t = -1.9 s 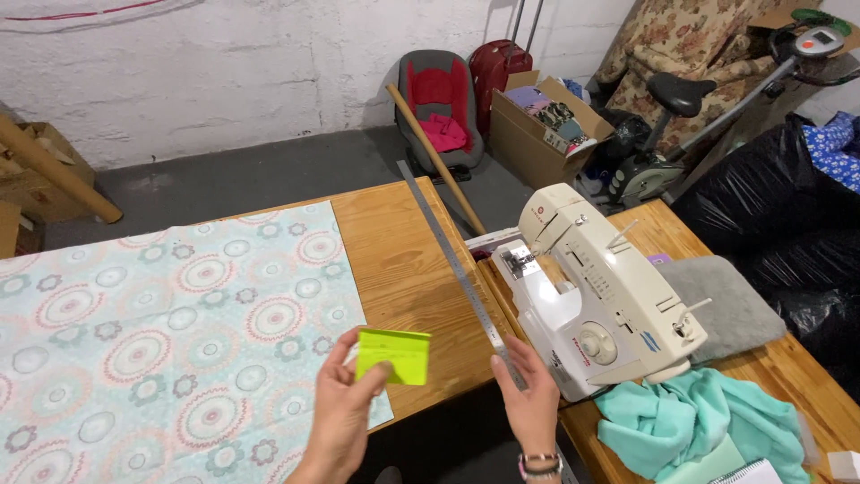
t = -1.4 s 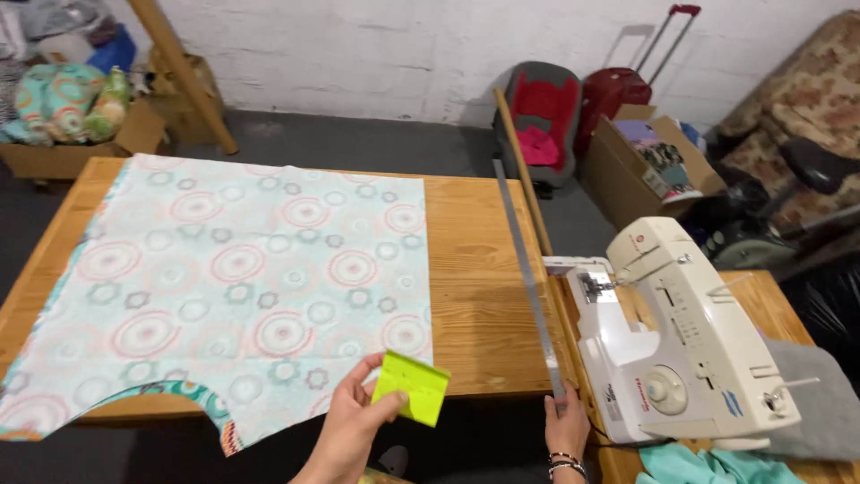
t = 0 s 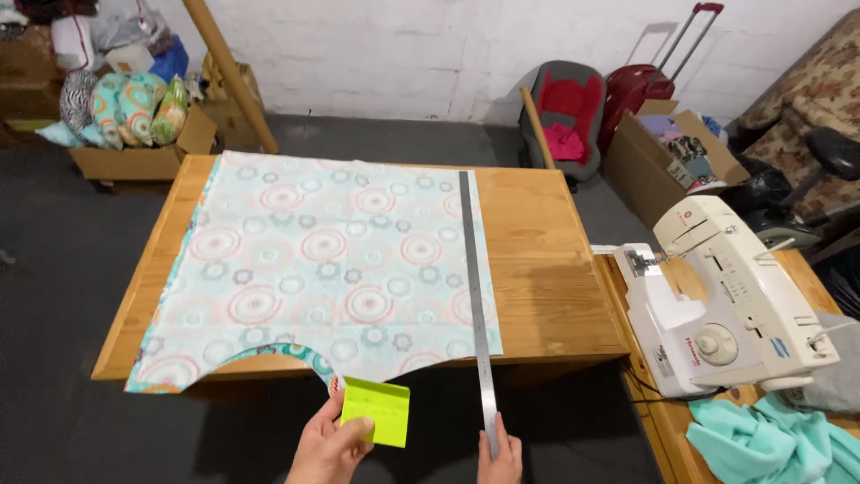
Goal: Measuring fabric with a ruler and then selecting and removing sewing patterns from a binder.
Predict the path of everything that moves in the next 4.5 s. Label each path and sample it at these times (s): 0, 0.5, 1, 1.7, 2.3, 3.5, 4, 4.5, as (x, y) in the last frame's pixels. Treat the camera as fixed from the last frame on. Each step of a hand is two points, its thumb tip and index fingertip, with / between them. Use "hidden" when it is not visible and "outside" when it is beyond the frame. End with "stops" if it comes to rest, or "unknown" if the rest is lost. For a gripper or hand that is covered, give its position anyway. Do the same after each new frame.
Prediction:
neon yellow-green sticky note: (375, 411) (356, 406) (351, 408) outside (325, 457) (195, 385) stops
long steel ruler: (477, 307) (480, 301) (478, 298) (455, 308) (389, 301) (378, 298) stops
left hand: (370, 418)/(367, 383) (350, 412)/(353, 384) (346, 413)/(347, 387) outside/(432, 479) (318, 464)/(323, 433) (186, 390)/(207, 372) (188, 388)/(207, 373) (189, 384)/(208, 368)
right hand: (484, 432)/(501, 415) (494, 428)/(506, 413) (493, 431)/(504, 413) (472, 439)/(484, 418) (405, 439)/(419, 417) (382, 438)/(398, 418) stops

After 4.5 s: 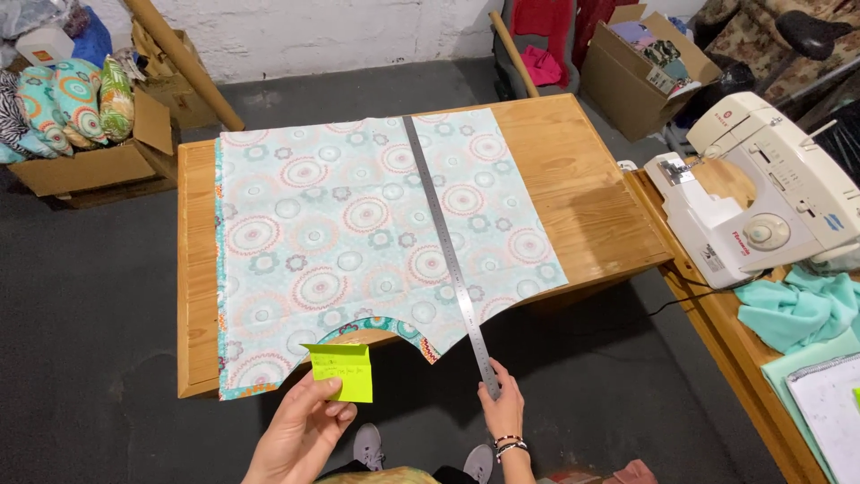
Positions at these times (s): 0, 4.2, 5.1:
neon yellow-green sticky note: (341, 372) outside outside
left hand: (337, 378)/(342, 359) outside outside
right hand: (483, 384)/(488, 360) outside outside

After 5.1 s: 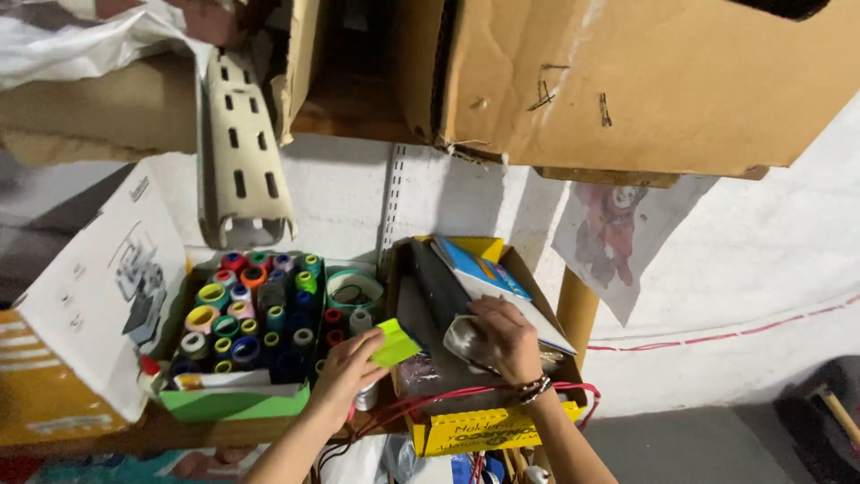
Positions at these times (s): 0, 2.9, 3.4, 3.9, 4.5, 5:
neon yellow-green sticky note: (394, 343) hidden hidden hidden outside outside

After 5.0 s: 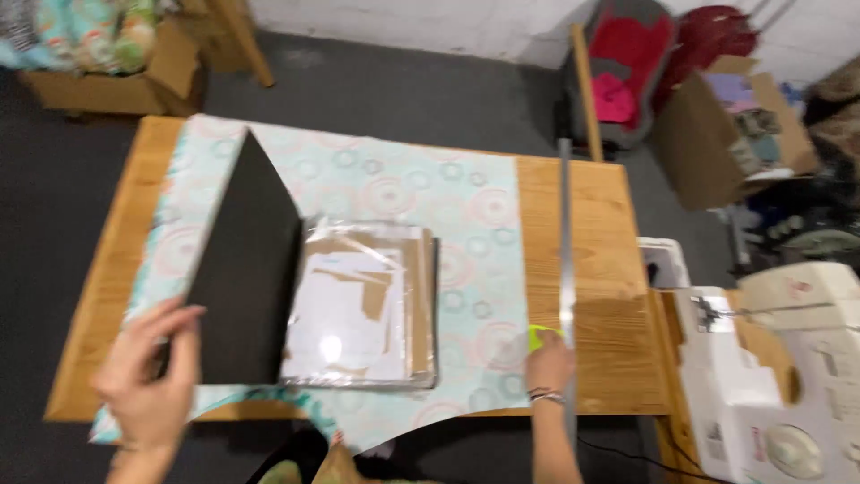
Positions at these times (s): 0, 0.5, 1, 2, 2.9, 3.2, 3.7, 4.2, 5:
black ring binder: (296, 298) (267, 305) (252, 297) (261, 303) (285, 303) (286, 304) (280, 303) (253, 302) (290, 303)
bunch of brown paper pattern pieces: hidden hidden hidden (350, 305) (350, 305) (350, 305) (350, 305) (312, 298) (188, 306)
left hand: (187, 320)/(196, 312) (213, 359)/(205, 328) (111, 268)/(182, 282) (121, 273)/(187, 277) (166, 303)/(173, 288) (167, 306)/(166, 281) (143, 310)/(137, 283) (163, 312)/(175, 296) (167, 325)/(176, 306)
right hand: (542, 354)/(537, 334) (384, 325)/(402, 310) (224, 369)/(237, 339) (279, 369)/(316, 337) (367, 366)/(407, 348) (366, 367)/(412, 343) (366, 379)/(414, 365) (334, 365)/(355, 345) (377, 377)/(408, 362)

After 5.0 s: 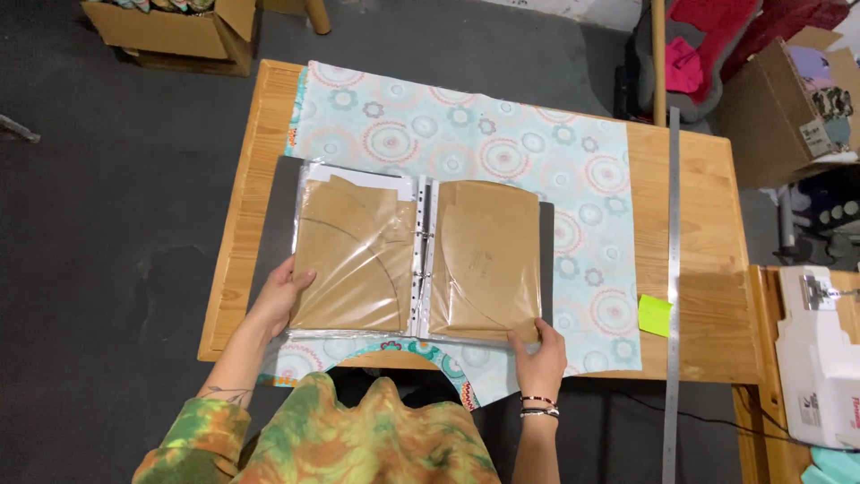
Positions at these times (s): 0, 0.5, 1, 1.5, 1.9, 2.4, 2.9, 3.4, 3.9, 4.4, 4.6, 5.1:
left hand: (313, 272)/(315, 254) (311, 270)/(313, 254) (313, 266)/(313, 252) (358, 275)/(361, 253) (397, 290)/(401, 270) (337, 249)/(343, 243) (334, 223)/(323, 239) (338, 243)/(325, 227) (302, 223)/(341, 242) (314, 248)/(317, 255) (315, 248)/(312, 260) (318, 240)/(319, 243)
right hand: (512, 332)/(537, 319) (512, 329)/(528, 317) (477, 316)/(522, 303) (480, 321)/(532, 304) (536, 326)/(550, 315) (441, 334)/(441, 307) (498, 332)/(532, 325) (525, 329)/(537, 328) (427, 356)/(431, 307) (500, 338)/(528, 327) (508, 337)/(534, 328) (527, 331)/(538, 320)

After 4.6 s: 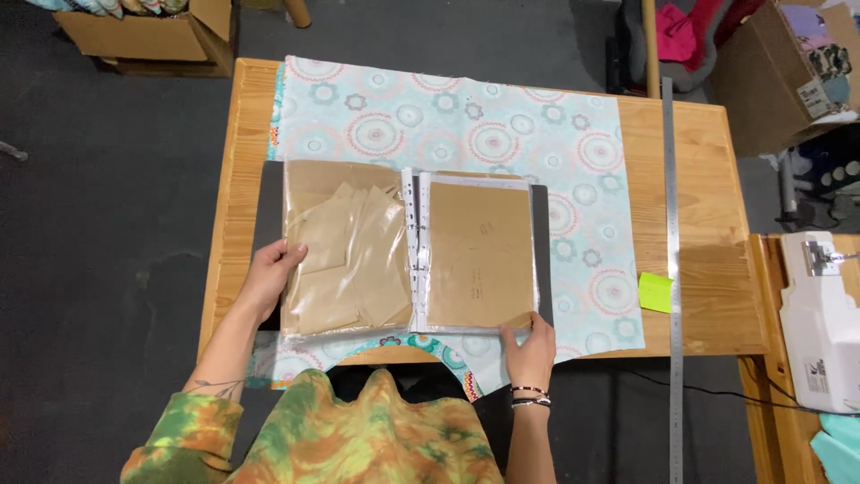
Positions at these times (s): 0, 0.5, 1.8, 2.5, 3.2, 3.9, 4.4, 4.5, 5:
bunch of brown paper pattern pieces: (339, 248) (339, 248) (339, 248) (339, 248) (348, 252) (349, 251) (345, 247) (346, 248) (342, 222)
left hand: (303, 247)/(301, 259) (305, 239)/(307, 242) (412, 244)/(415, 231) (310, 298)/(286, 288) (311, 292)/(301, 280) (308, 289)/(298, 278) (314, 285)/(298, 270) (311, 287)/(295, 270) (305, 292)/(286, 281)
right hand: (505, 324)/(531, 313) (523, 317)/(534, 305) (456, 213)/(445, 200) (435, 207)/(428, 187) (346, 176)/(339, 154) (351, 182)/(339, 173) (340, 213)/(336, 202) (335, 206)/(332, 198) (332, 177)/(317, 161)

